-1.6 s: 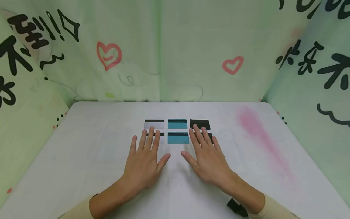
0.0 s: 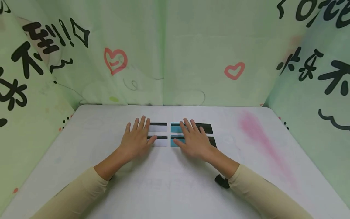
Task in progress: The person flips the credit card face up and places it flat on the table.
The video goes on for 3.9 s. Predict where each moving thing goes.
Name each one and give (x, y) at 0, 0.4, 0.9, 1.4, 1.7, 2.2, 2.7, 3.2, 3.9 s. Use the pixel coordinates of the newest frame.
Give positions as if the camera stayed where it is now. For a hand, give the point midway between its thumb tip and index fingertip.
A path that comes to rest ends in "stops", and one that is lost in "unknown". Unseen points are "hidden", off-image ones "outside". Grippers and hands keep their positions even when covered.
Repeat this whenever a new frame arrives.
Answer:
right hand: (182, 130) (181, 127) (177, 126) (173, 126) (172, 125) stops

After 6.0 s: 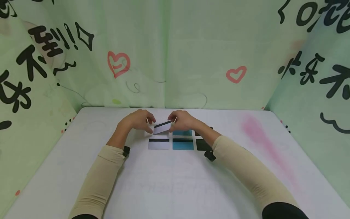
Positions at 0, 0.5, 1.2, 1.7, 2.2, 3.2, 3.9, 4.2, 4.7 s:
right hand: (173, 125) (173, 123) (173, 118) (172, 118) (169, 121) (170, 125) stops

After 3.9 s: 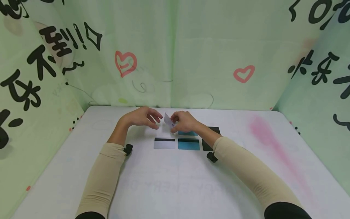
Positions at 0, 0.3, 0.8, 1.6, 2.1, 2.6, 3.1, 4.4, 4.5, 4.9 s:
white credit card: (170, 122) (168, 122) (167, 123) (165, 123) (165, 125) (165, 127) (165, 129) stops

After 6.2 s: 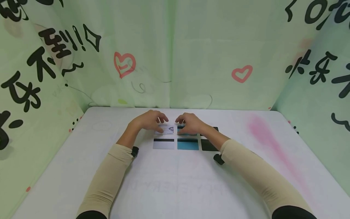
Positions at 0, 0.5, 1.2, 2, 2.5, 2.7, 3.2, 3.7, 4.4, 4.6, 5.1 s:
left hand: (170, 126) (175, 127) (181, 127) (189, 127) (189, 128) (188, 128) stops
right hand: (181, 127) (187, 126) (195, 127) (199, 128) (199, 129) stops

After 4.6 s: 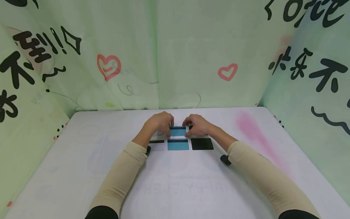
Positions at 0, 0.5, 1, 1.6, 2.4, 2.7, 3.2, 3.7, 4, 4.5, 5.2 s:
blue credit card: (177, 131) (178, 131) (177, 130) (177, 129) (179, 126) (180, 125) (183, 124) (186, 124) stops
right hand: (188, 130) (188, 130) (189, 130) (189, 128) (190, 124) (191, 123) (194, 121) (195, 119) (195, 118) (193, 118) (190, 123)

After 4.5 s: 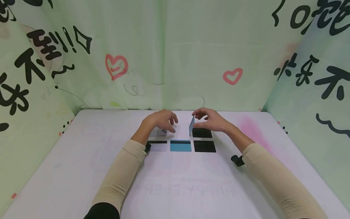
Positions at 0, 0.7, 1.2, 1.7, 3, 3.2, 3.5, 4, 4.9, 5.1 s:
blue credit card: (192, 126) (190, 126) (189, 126) (188, 126) (184, 125) (183, 125) (182, 126) (181, 127) stops
right hand: (197, 120) (193, 125) (192, 127) (192, 128) stops

